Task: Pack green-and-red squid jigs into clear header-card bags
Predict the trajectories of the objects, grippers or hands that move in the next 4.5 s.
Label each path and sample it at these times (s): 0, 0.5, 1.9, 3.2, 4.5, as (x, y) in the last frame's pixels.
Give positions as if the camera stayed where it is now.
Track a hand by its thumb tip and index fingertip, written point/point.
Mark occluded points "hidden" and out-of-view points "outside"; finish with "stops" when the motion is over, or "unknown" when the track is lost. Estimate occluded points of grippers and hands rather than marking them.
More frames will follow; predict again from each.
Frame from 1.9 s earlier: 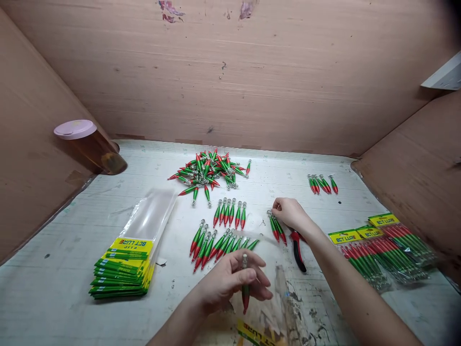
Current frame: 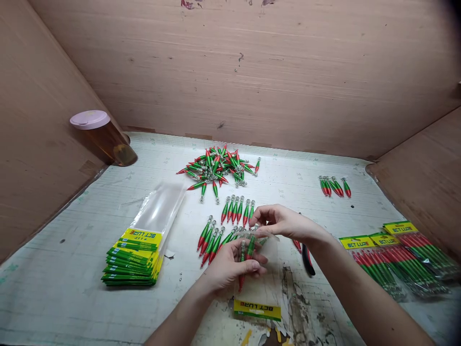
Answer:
clear bag with yellow header card: (256, 274) (261, 286) (260, 265) (259, 277) (262, 283)
green-and-red squid jig: (242, 264) (247, 273) (241, 255) (245, 265) (248, 268)
green-and-red squid jig: (251, 247) (256, 255) (247, 255) (252, 266) (255, 273)
green-and-red squid jig: (295, 242) (295, 242) (293, 235) (258, 257) (268, 265)
left hand: (264, 265)/(259, 249) (267, 279)/(267, 257) (256, 254)/(251, 234) (264, 274)/(262, 245) (266, 282)/(267, 257)
right hand: (255, 235)/(254, 229) (258, 236)/(255, 233) (282, 212)/(284, 211) (258, 234)/(260, 237) (277, 249)/(259, 236)

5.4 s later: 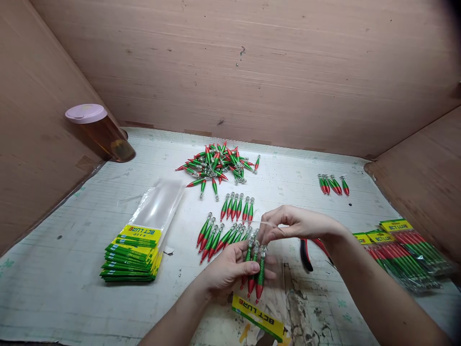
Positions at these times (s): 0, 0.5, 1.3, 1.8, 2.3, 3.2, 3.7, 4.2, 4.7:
clear bag with yellow header card: (259, 277) (254, 268) (257, 269) (257, 268) (258, 271) (259, 274) (259, 273) (251, 252) (252, 257)
green-and-red squid jig: (246, 261) (244, 258) (244, 257) (244, 257) (245, 260) (246, 260) (246, 258) (235, 248) (237, 251)
green-and-red squid jig: (254, 267) (250, 260) (250, 259) (250, 260) (252, 262) (253, 264) (253, 262) (241, 250) (243, 253)
green-and-red squid jig: (261, 272) (257, 261) (256, 261) (256, 262) (258, 264) (258, 266) (259, 265) (246, 250) (249, 254)
green-and-red squid jig: (251, 210) (251, 209) (267, 203) (267, 249) (271, 263) (268, 260) (268, 267) (254, 253) (257, 257)
green-and-red squid jig: (261, 240) (261, 240) (261, 240) hidden hidden hidden hidden (260, 240) (277, 234)
left hand: (263, 267)/(266, 248) (267, 273)/(261, 241) (268, 274)/(261, 247) (269, 275)/(262, 246) (270, 281)/(265, 245) (269, 282)/(266, 248) (269, 279)/(265, 247) (254, 256)/(249, 235) (261, 260)/(251, 237)
right hand: (269, 237)/(267, 247) (249, 197)/(250, 195) (272, 193)/(277, 190) (273, 233)/(271, 223) (279, 250)/(269, 241) (279, 246)/(267, 241) (276, 249)/(266, 244) (270, 230)/(271, 227) (288, 226)/(285, 224)

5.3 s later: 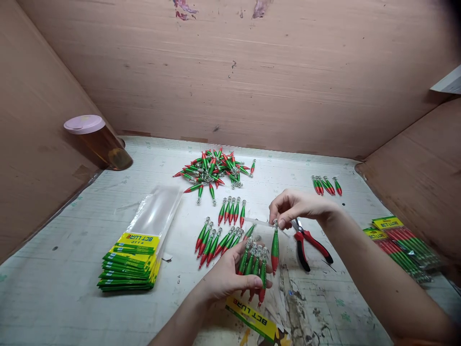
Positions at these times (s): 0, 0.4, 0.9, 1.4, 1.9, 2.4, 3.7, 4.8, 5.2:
clear bag with yellow header card: (258, 274) (257, 273) (257, 274) (257, 275) (253, 265) (273, 274) (285, 244) (264, 235) (266, 235)
green-and-red squid jig: (243, 263) (242, 262) (242, 263) (243, 262) (240, 258) (257, 268) (275, 236) (255, 230) (257, 231)
green-and-red squid jig: (249, 267) (248, 266) (248, 267) (248, 267) (246, 261) (264, 272) (280, 237) (260, 231) (262, 232)
green-and-red squid jig: (255, 270) (255, 269) (255, 270) (255, 270) (252, 263) (271, 275) (285, 236) (265, 230) (266, 231)
green-and-red squid jig: (263, 277) (263, 275) (263, 276) (262, 277) (258, 267) (278, 277) (289, 237) (269, 230) (271, 231)
green-and-red squid jig: (275, 249) (271, 259) (271, 265) (270, 273) (266, 271) (285, 277) (292, 237) (273, 231) (275, 231)
left hand: (267, 285)/(261, 243) (265, 283)/(256, 237) (265, 282)/(258, 239) (265, 284)/(262, 241) (262, 273)/(257, 237) (272, 269)/(280, 269) (284, 266)/(288, 262) (257, 260)/(257, 265) (259, 263)/(259, 268)
right hand: (279, 229)/(273, 225) (279, 235)/(267, 238) (278, 244)/(274, 240) (277, 248)/(272, 247) (279, 231)/(267, 238) (292, 259)/(298, 265) (305, 279)/(293, 273) (261, 268)/(265, 278) (272, 269)/(272, 272)

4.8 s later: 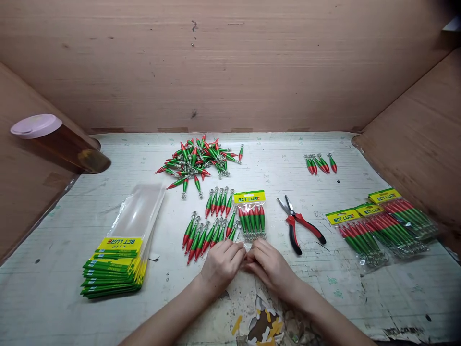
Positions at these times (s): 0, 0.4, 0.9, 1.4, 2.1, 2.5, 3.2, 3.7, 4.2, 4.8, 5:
clear bag with yellow header card: (252, 225) (253, 225) (255, 225) (257, 229) (252, 230) (253, 232) (250, 232) (250, 233) (248, 232) (246, 232) (264, 230)
green-and-red squid jig: (242, 221) (244, 222) (245, 224) (247, 225) (242, 227) (244, 231) (241, 234) (241, 235) (240, 234) (238, 236) (260, 233)
green-and-red squid jig: (247, 221) (249, 222) (250, 224) (252, 225) (247, 227) (249, 231) (246, 233) (246, 235) (245, 234) (244, 234) (265, 233)
green-and-red squid jig: (252, 220) (253, 221) (255, 222) (257, 225) (252, 226) (254, 230) (251, 232) (251, 234) (250, 233) (249, 234) (270, 231)
green-and-red squid jig: (257, 219) (258, 220) (260, 221) (263, 225) (257, 225) (258, 230) (256, 231) (255, 233) (255, 232) (254, 233) (275, 231)
green-and-red squid jig: (262, 219) (263, 220) (265, 221) (267, 225) (262, 225) (264, 230) (262, 231) (260, 233) (260, 231) (259, 231) (280, 230)
thin adhesive backing strip: hidden (251, 256) (265, 255) hidden hidden hidden hidden hidden hidden hidden (239, 231)
left hand: (245, 251)/(245, 256) (247, 254)/(247, 259) (249, 254)/(248, 259) (245, 254)/(250, 255) (245, 256)/(250, 257) (242, 256)/(246, 257) (240, 256)/(245, 259) (238, 250)/(242, 258) (237, 249)/(239, 238) (256, 267)/(253, 242) (253, 267)/(252, 243)
right hand: (249, 259)/(253, 269) (259, 260)/(259, 263) (273, 253)/(274, 262) (277, 279)/(267, 251) (272, 259)/(263, 252) (271, 259)/(268, 257) (271, 248)/(270, 259) (269, 245)/(270, 259) (268, 239)/(271, 253) (260, 234)/(265, 246) (287, 230)/(287, 242)

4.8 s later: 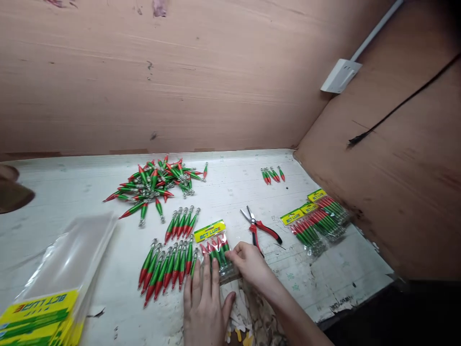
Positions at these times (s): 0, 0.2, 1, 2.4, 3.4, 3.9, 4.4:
clear bag with yellow header card: (215, 251) (232, 245) (303, 236) stops
green-and-red squid jig: (206, 257) (226, 248) hidden hidden hidden hidden hidden
green-and-red squid jig: (212, 254) (230, 247) hidden hidden hidden hidden hidden
green-and-red squid jig: (217, 252) (234, 245) hidden hidden hidden hidden hidden
green-and-red squid jig: (222, 250) (238, 243) hidden hidden hidden hidden hidden
green-and-red squid jig: (226, 247) (243, 241) hidden hidden hidden hidden hidden
clear bag with yellow header card: hidden hidden hidden (73, 273) (70, 268) outside hidden
left hand: (225, 286)/(219, 259) (222, 287)/(218, 261) (216, 289)/(220, 264) outside (40, 258)/(39, 259) outside unknown
right hand: (227, 250)/(233, 261) (248, 240)/(250, 251) unknown

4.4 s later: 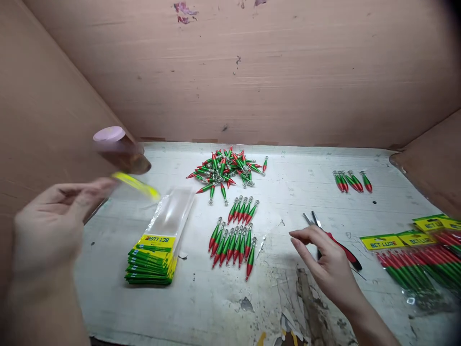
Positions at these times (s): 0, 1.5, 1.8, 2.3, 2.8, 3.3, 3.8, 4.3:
clear bag with yellow header card: hidden (261, 310) (260, 297) (266, 301) (266, 301) (224, 275) (231, 274) (227, 270)
right hand: (295, 244)/(290, 240) (280, 301)/(281, 308) (269, 213)/(266, 222) (248, 202)/(249, 205) (187, 192)/(189, 185) (251, 239)/(258, 245) (263, 241)/(267, 244) (258, 257)/(254, 242)

